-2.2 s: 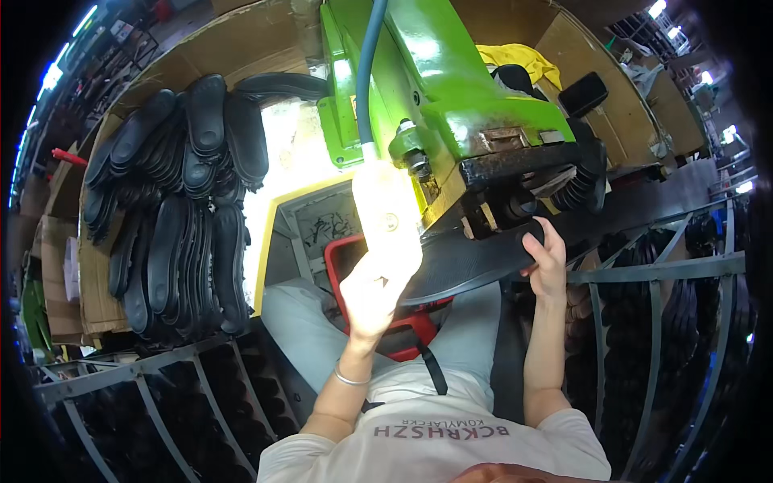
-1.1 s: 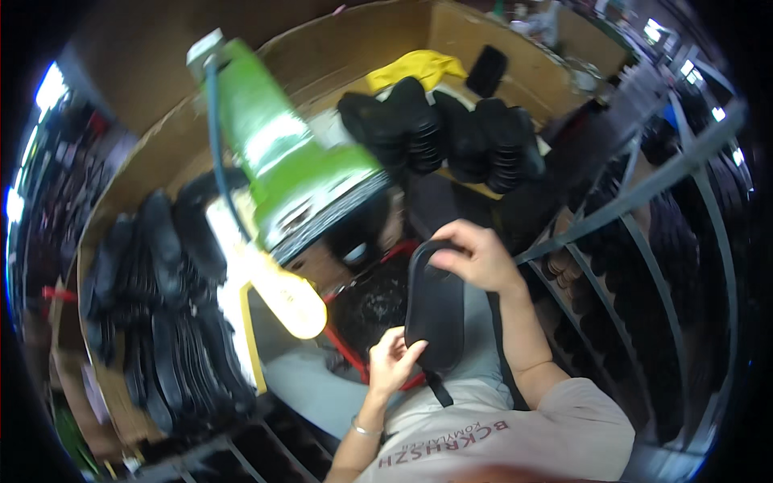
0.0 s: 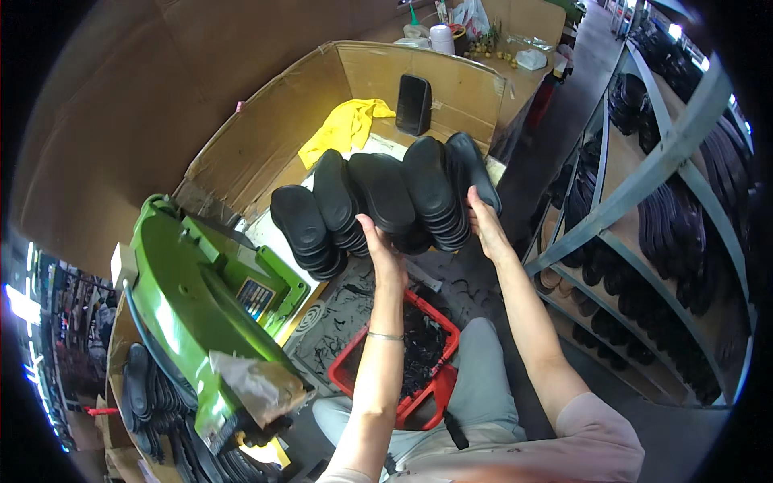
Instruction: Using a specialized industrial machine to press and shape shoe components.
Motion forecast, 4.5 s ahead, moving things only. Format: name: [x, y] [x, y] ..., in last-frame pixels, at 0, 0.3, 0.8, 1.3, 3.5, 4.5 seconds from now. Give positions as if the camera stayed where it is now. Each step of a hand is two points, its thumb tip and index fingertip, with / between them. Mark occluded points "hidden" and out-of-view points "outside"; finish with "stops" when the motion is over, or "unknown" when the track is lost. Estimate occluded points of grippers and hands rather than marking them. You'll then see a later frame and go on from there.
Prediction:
black shoe sole: [382, 191] [392, 180] [395, 215] [446, 276] hidden hidden
double stack of black shoe soles: [412, 199] [419, 194] [419, 223] [465, 279] [554, 317] [552, 316]
left hand: [359, 218]/[392, 206] [378, 193]/[400, 196] [391, 246]/[392, 246] [417, 325]/[426, 300] [552, 306]/[550, 298] [561, 297]/[556, 296]
right hand: [474, 187]/[462, 202] [466, 168]/[456, 192] [460, 222]/[468, 209] [506, 344]/[521, 284] [573, 320]/[573, 328] [579, 313]/[578, 316]

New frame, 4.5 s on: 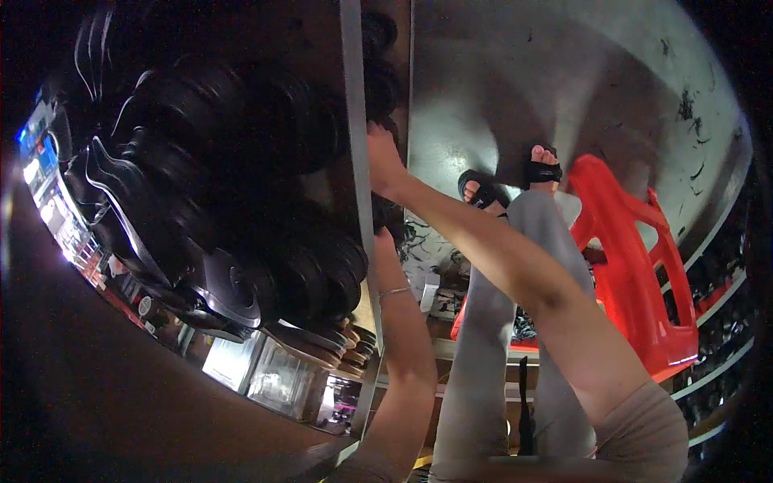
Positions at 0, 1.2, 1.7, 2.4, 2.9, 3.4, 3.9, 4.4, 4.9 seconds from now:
double stack of black shoe soles: outside outside outside outside [423, 480] [421, 472] outside outside hidden
left hand: [337, 214]/[338, 194] [483, 335]/[478, 317] [471, 409]/[481, 396] outside/[451, 481] [449, 474]/[452, 471] [442, 472]/[439, 463] [466, 479]/[460, 468] [684, 429]/[674, 399] unknown
right hand: [332, 161]/[340, 138] [582, 306]/[588, 284] [628, 285]/[612, 256] [415, 482]/[411, 476] [419, 474]/[402, 466] [416, 468]/[391, 446] outside/[379, 461] unknown

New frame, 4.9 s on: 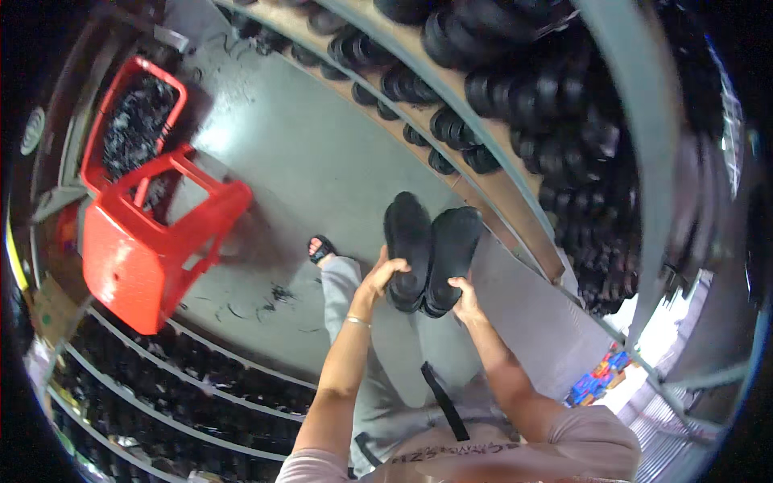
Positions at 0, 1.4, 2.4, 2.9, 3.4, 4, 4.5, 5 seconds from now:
double stack of black shoe soles: [430, 256] [479, 177] hidden hidden hidden hidden hidden hidden
double stack of untrimmed black soles: hidden hidden [217, 31] [243, 29] [265, 19] [231, 41] [200, 86] [34, 261]
left hand: [407, 266]/[398, 247] [474, 182]/[452, 167] [207, 158]/[216, 160] [249, 7]/[247, 4] [264, 4]/[271, 4] [243, 49]/[234, 41] [215, 123]/[196, 110] [67, 329]/[67, 312]
right hand: [451, 283]/[455, 262] [506, 189]/[505, 184] [316, 92]/[325, 97] [306, 28]/[309, 34] [313, 19]/[316, 24] [278, 40]/[274, 50] [263, 93]/[265, 104] [74, 248]/[97, 232]

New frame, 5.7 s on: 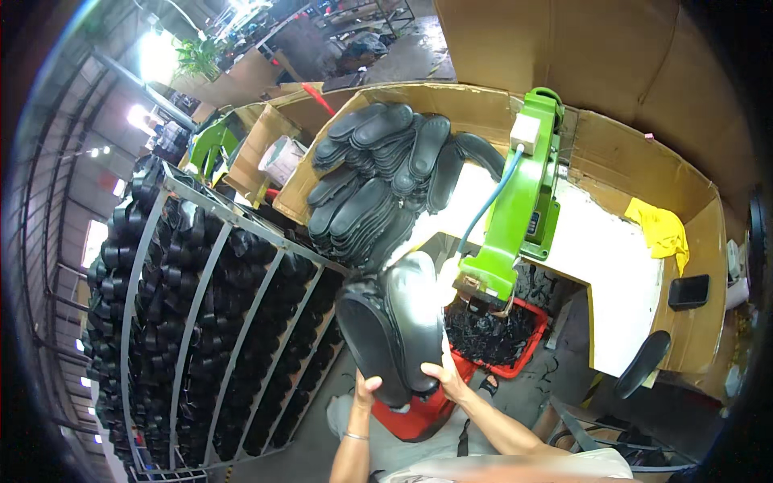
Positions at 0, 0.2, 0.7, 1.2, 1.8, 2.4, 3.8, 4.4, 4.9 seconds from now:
double stack of untrimmed black soles: [391, 328] [396, 266] [474, 177] stops
black shoe sole: hidden hidden hidden hidden hidden hidden [474, 348] [505, 349] [483, 323]
red plastic stool: [417, 413] [417, 413] [417, 413] [436, 349] [434, 349] [440, 366] [441, 355] stops
left hand: [377, 381]/[373, 349] [369, 317]/[376, 290] [444, 177]/[450, 170] [421, 355]/[429, 349] [394, 358]/[397, 350] [359, 253]/[351, 253] [479, 333]/[484, 329] [484, 322]/[486, 315] [453, 302]/[458, 292]
right hand: [424, 367]/[437, 328] [422, 314]/[429, 290] [480, 204]/[504, 208] [427, 370]/[440, 367] [415, 352]/[425, 347] [441, 367]/[446, 367] [456, 377]/[467, 359] [525, 379]/[540, 371] [531, 333]/[543, 323]

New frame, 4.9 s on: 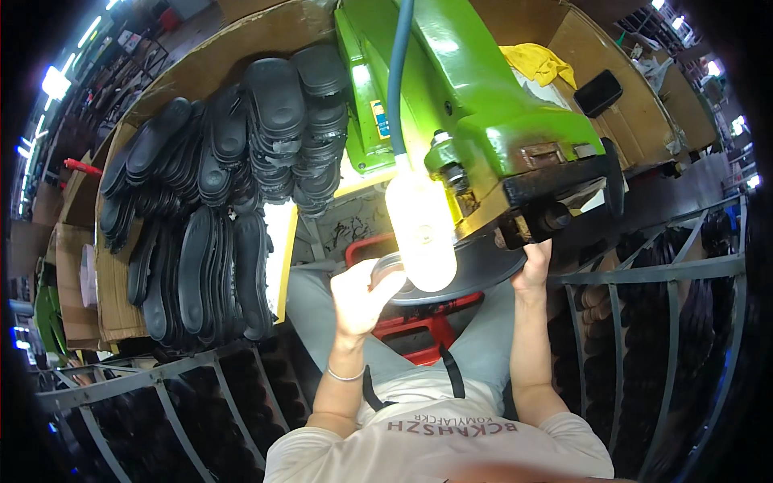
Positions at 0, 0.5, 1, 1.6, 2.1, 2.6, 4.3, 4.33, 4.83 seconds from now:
black shoe sole: [459, 268] [403, 309] [446, 310] [476, 304] [481, 284] [405, 315] [423, 291] [429, 288] [402, 288]
left hand: [401, 277]/[393, 260] [351, 330]/[345, 321] [440, 279]/[438, 265] [449, 266]/[446, 261] [421, 274]/[413, 256] [372, 322]/[363, 313] [369, 307]/[357, 293] [384, 301]/[373, 285] [354, 293]/[344, 279]
right hand: [520, 230]/[520, 209] [458, 261]/[464, 232] [451, 309]/[457, 283] [484, 347]/[483, 327] [540, 259]/[539, 247] [449, 264]/[465, 224] [495, 248]/[500, 223] [507, 243]/[511, 220] [485, 245]/[488, 227]

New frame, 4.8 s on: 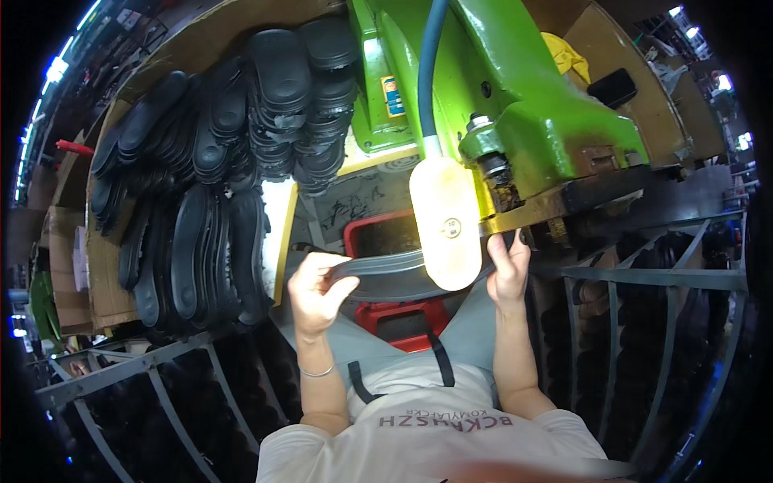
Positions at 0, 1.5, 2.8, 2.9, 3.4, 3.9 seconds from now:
black shoe sole: [405, 273] [468, 262] [493, 93] stops
black shoe sole: hidden hidden [374, 316] [388, 317] [396, 328] [405, 312]
black shoe sole: [625, 176] [625, 176] [626, 168] [621, 170] [558, 113] [552, 100]
left hand: [356, 279]/[346, 263] [417, 252]/[403, 236] [321, 276]/[354, 258] [332, 272]/[367, 257] [362, 294]/[386, 270] [378, 279]/[397, 272]
right hand: [494, 233]/[498, 214] [500, 231]/[513, 208] [610, 186]/[629, 177] [599, 184]/[616, 174] [555, 130]/[548, 124] [533, 125]/[552, 116]

